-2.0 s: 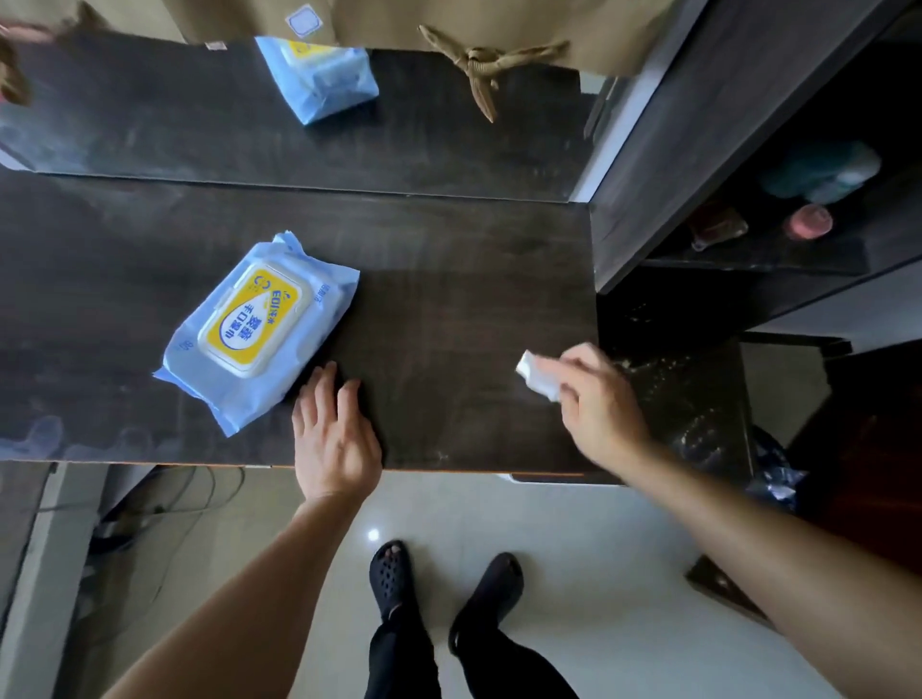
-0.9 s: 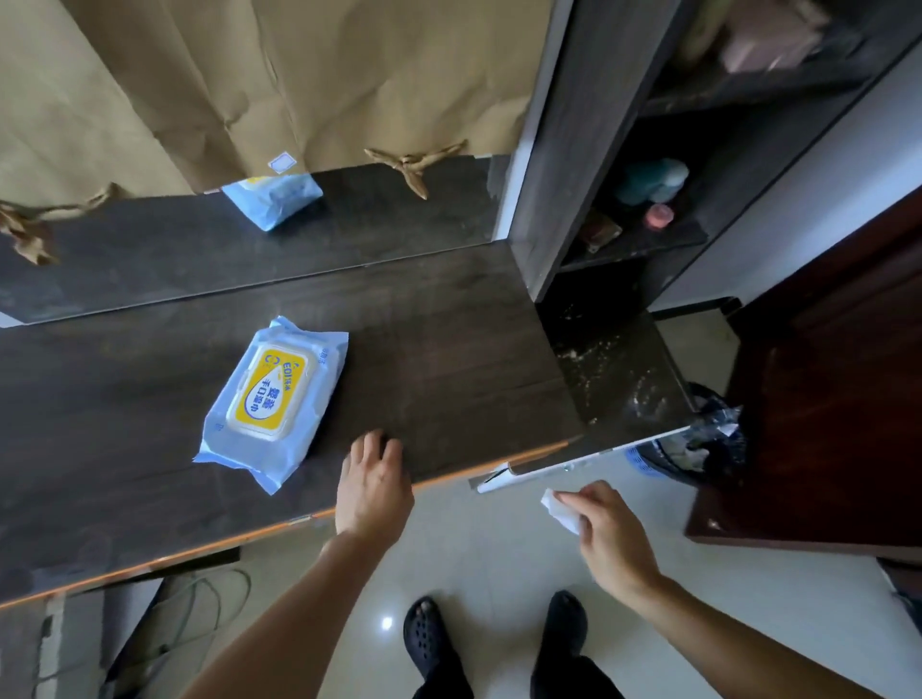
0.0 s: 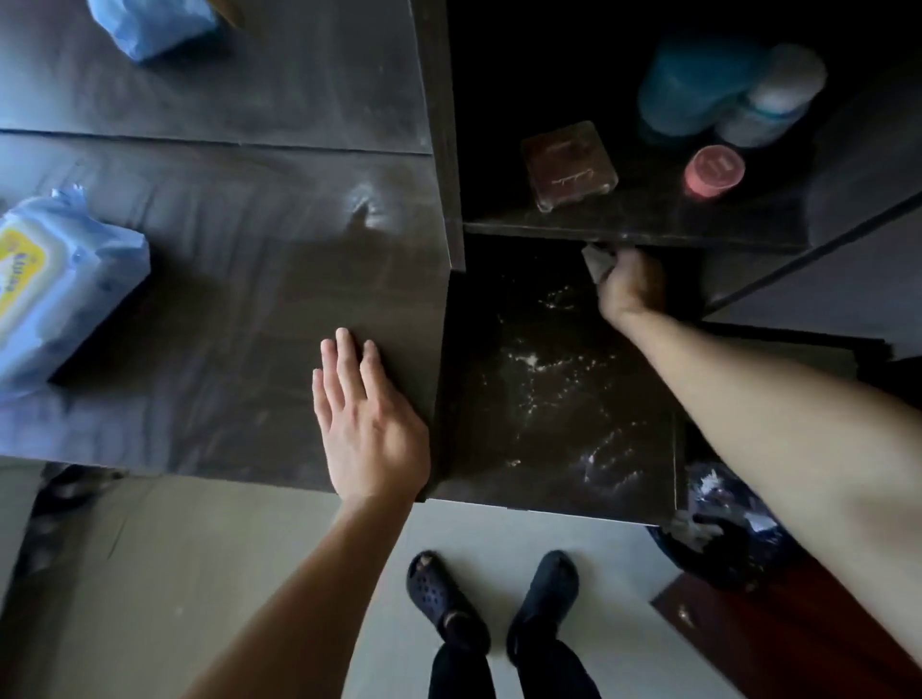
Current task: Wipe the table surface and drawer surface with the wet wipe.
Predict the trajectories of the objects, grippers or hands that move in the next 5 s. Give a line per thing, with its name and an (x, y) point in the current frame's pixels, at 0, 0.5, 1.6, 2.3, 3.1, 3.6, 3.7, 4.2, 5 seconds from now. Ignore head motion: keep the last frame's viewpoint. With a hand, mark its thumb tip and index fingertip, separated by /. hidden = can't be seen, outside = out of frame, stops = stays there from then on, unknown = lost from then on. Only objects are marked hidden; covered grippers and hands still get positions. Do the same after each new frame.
white wet wipe: (598, 262) (525, 431) (481, 407) (517, 435) (580, 271) (635, 345) (641, 362) (653, 441) (657, 445)
left hand: (378, 390)/(362, 352) (381, 391)/(361, 350) (379, 388)/(361, 350) (387, 381)/(366, 350) (396, 377)/(363, 351) stops
right hand: (612, 257)/(611, 258) (554, 420)/(528, 419) (500, 412)/(471, 403) (527, 431)/(512, 436) (576, 267)/(581, 268) (661, 358)/(640, 347) (666, 380)/(642, 367) (686, 467)/(655, 441) (685, 461)/(677, 446)

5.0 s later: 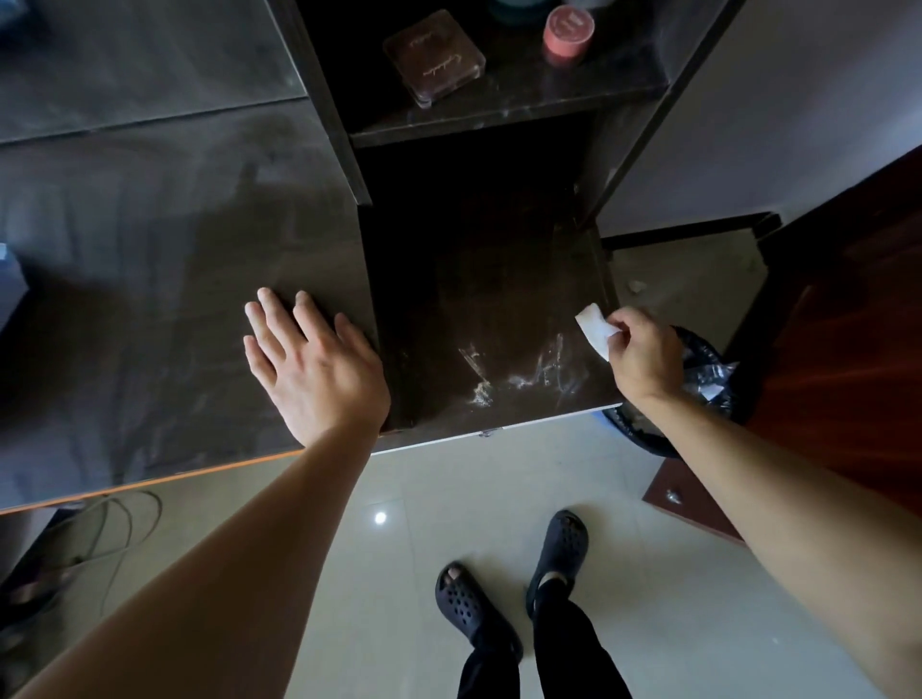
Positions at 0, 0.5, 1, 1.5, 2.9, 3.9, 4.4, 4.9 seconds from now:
white wet wipe: (596, 330) (560, 403) (558, 300) (539, 204) (476, 294) (441, 435) (430, 466) (438, 489)
left hand: (333, 320)/(298, 301) (335, 319)/(300, 300) (331, 319)/(299, 299) (327, 320)/(296, 302) (312, 345)/(293, 304) stops
right hand: (624, 335)/(613, 325) (589, 421)/(567, 407) (586, 321)/(553, 300) (560, 221)/(541, 202) (503, 309)/(471, 289) (455, 426)/(431, 432) (447, 467)/(421, 463) (456, 485)/(427, 474)

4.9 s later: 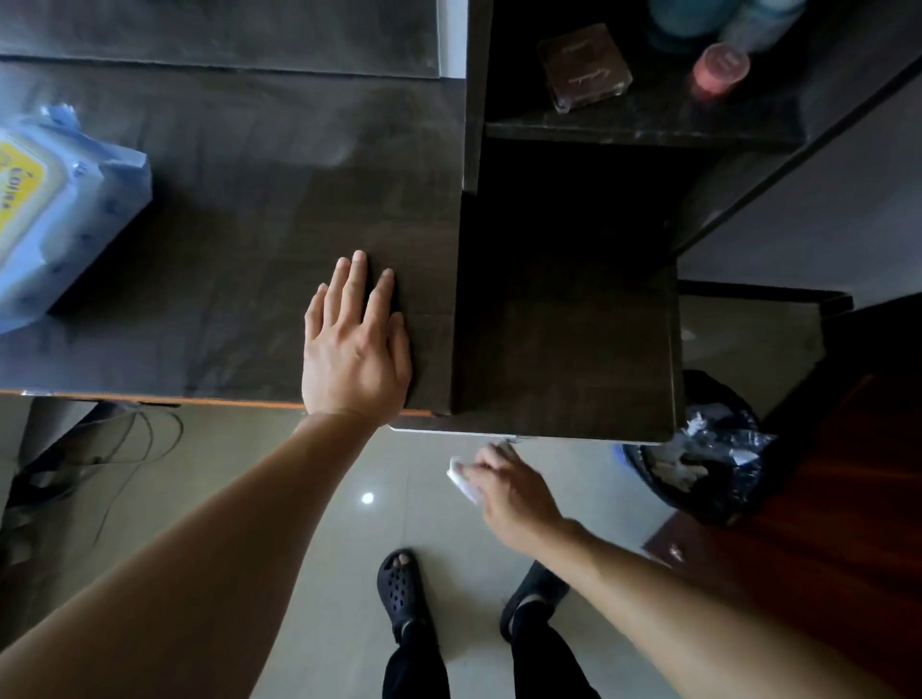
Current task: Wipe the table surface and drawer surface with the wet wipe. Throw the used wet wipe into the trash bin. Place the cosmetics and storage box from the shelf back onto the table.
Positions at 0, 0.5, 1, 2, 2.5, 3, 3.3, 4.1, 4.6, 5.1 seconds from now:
white wet wipe: (464, 480) (507, 383) (642, 398) (427, 425) (346, 467) (605, 540) (747, 540) (707, 474) (717, 454) hidden
left hand: (391, 313)/(380, 274) (391, 316)/(381, 275) (389, 316)/(380, 273) (309, 331)/(306, 290) (301, 339)/(296, 292) (443, 421)/(448, 401) (647, 443)/(653, 432) (694, 407)/(679, 410) (699, 413)/(684, 419) (768, 344)/(760, 333)
right hand: (483, 480)/(455, 463) (516, 408)/(509, 382) (650, 427)/(644, 402) (432, 454)/(429, 414) (363, 482)/(347, 485) (610, 530)/(612, 560) (753, 542)/(752, 552) (709, 479)/(710, 479) (725, 461)/(726, 460) (796, 408)/(793, 390)

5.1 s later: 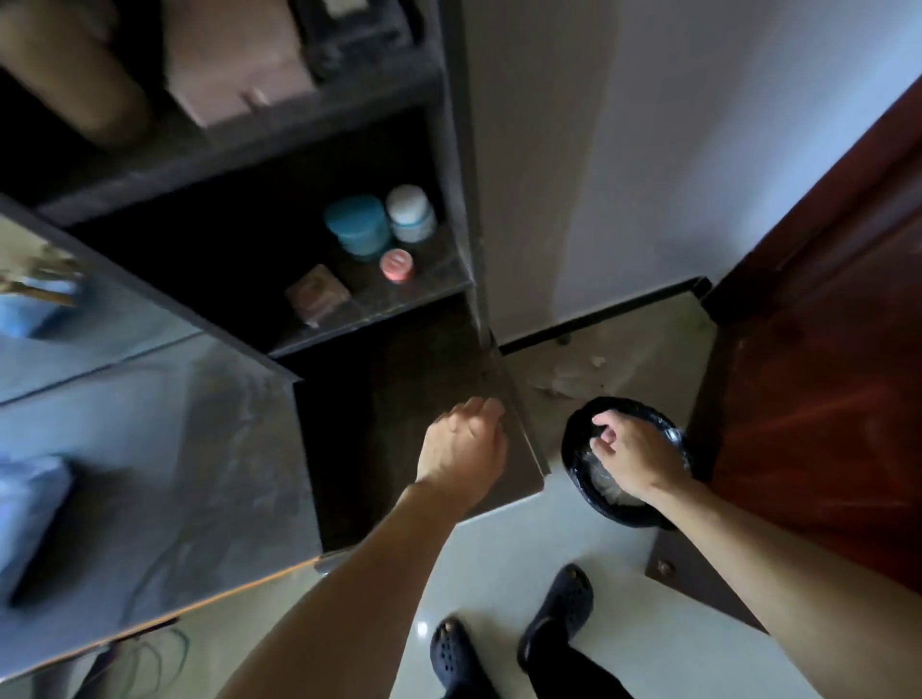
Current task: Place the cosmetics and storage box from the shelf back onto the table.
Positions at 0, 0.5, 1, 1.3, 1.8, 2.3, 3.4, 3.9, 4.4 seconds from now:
foundation bottle with black cap: (72, 72) (72, 72) (53, 22) (68, 28) outside outside (54, 419) (145, 332) (140, 327)
pink rectangular box: (235, 55) (235, 55) (234, 37) (242, 45) (226, 66) (179, 105) (242, 342) (262, 355) (238, 350)
left hand: (499, 425)/(501, 414) (255, 386)/(264, 361) (44, 70)/outside (80, 65)/outside (6, 183)/outside outside (70, 410)/(59, 433) (161, 336)/(159, 332) (126, 358)/(125, 347)
right hand: (595, 437)/(594, 421) (418, 367)/(421, 333) (187, 64)/outside (170, 83)/(237, 8) (168, 148)/(213, 38) (99, 193)/(147, 81) (204, 390)/(224, 355) (259, 389)/(259, 347) (228, 387)/(224, 349)

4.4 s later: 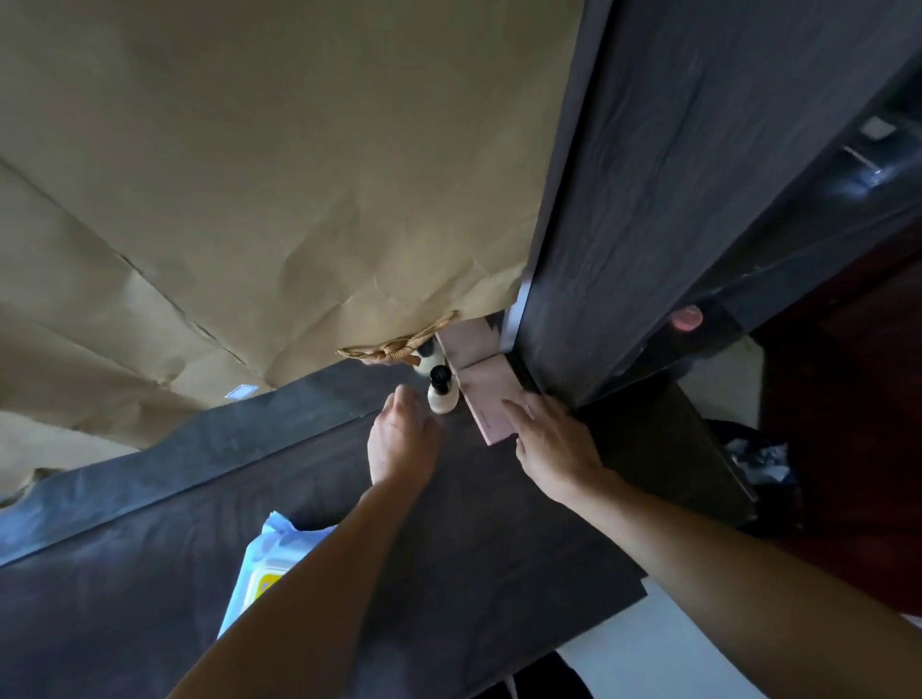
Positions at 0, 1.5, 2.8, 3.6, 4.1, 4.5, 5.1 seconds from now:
clear round powder jar: hidden (749, 168) (315, 614) (322, 460) (314, 459) stops
flat dark case with clear lid: hidden (806, 147) (452, 483) (383, 432) (388, 428) stops
left hand: (429, 414)/(419, 402) (805, 198)/(769, 132) (333, 651)/(289, 602) (325, 485)/(311, 451) (320, 502)/(305, 470) (403, 537)/(396, 526) (666, 437)/(646, 408)
right hand: (523, 436)/(507, 399) (839, 187)/(858, 137) (461, 530)/(451, 484) (405, 448)/(378, 432) (416, 456)/(389, 446) (523, 524)/(508, 501) (740, 384)/(727, 352)

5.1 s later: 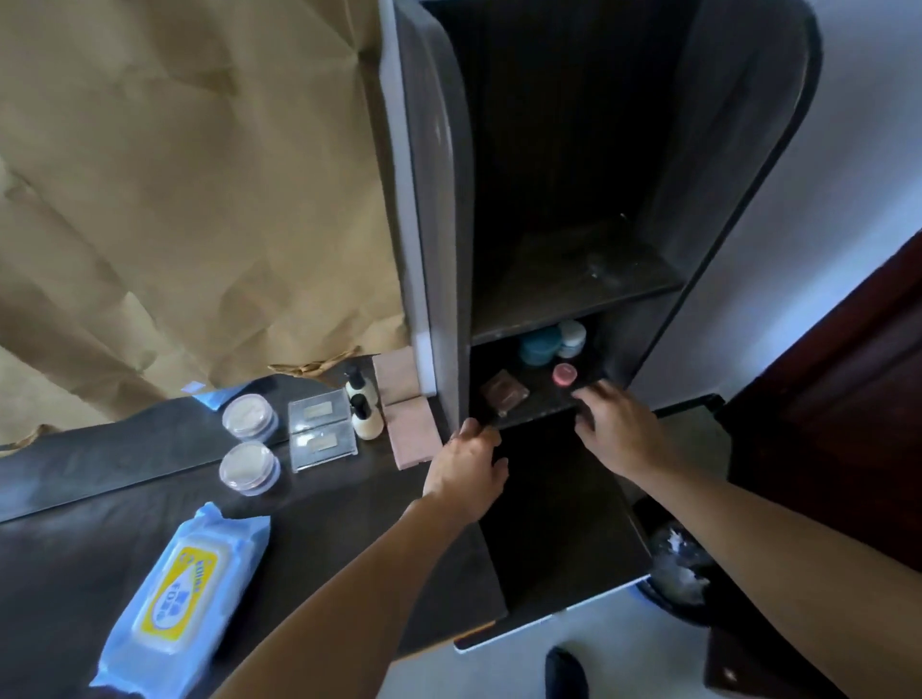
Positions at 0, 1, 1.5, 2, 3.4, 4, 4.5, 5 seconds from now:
small square blush compact: (504, 392) (485, 500) (128, 690) (52, 591) (152, 507) stops
small round pink pot: (565, 375) (556, 449) (284, 557) (164, 499) (204, 478) stops
teal jar: (539, 346) (539, 346) (539, 346) (539, 346) (539, 346) (539, 346) (546, 352) (533, 379)
left hand: (502, 454)/(496, 433) (502, 517)/(482, 492) outside/(130, 680) (66, 610)/(54, 575) (201, 557)/(217, 546) (502, 455)/(505, 438) (536, 368)/(526, 335) (539, 397)/(521, 356)
right hand: (580, 423)/(573, 398) (540, 466)/(549, 449) (266, 581)/(269, 544) (175, 508)/(164, 497) (341, 540)/(339, 514) (571, 407)/(571, 377) (579, 366)/(576, 328) (566, 368)/(567, 333)

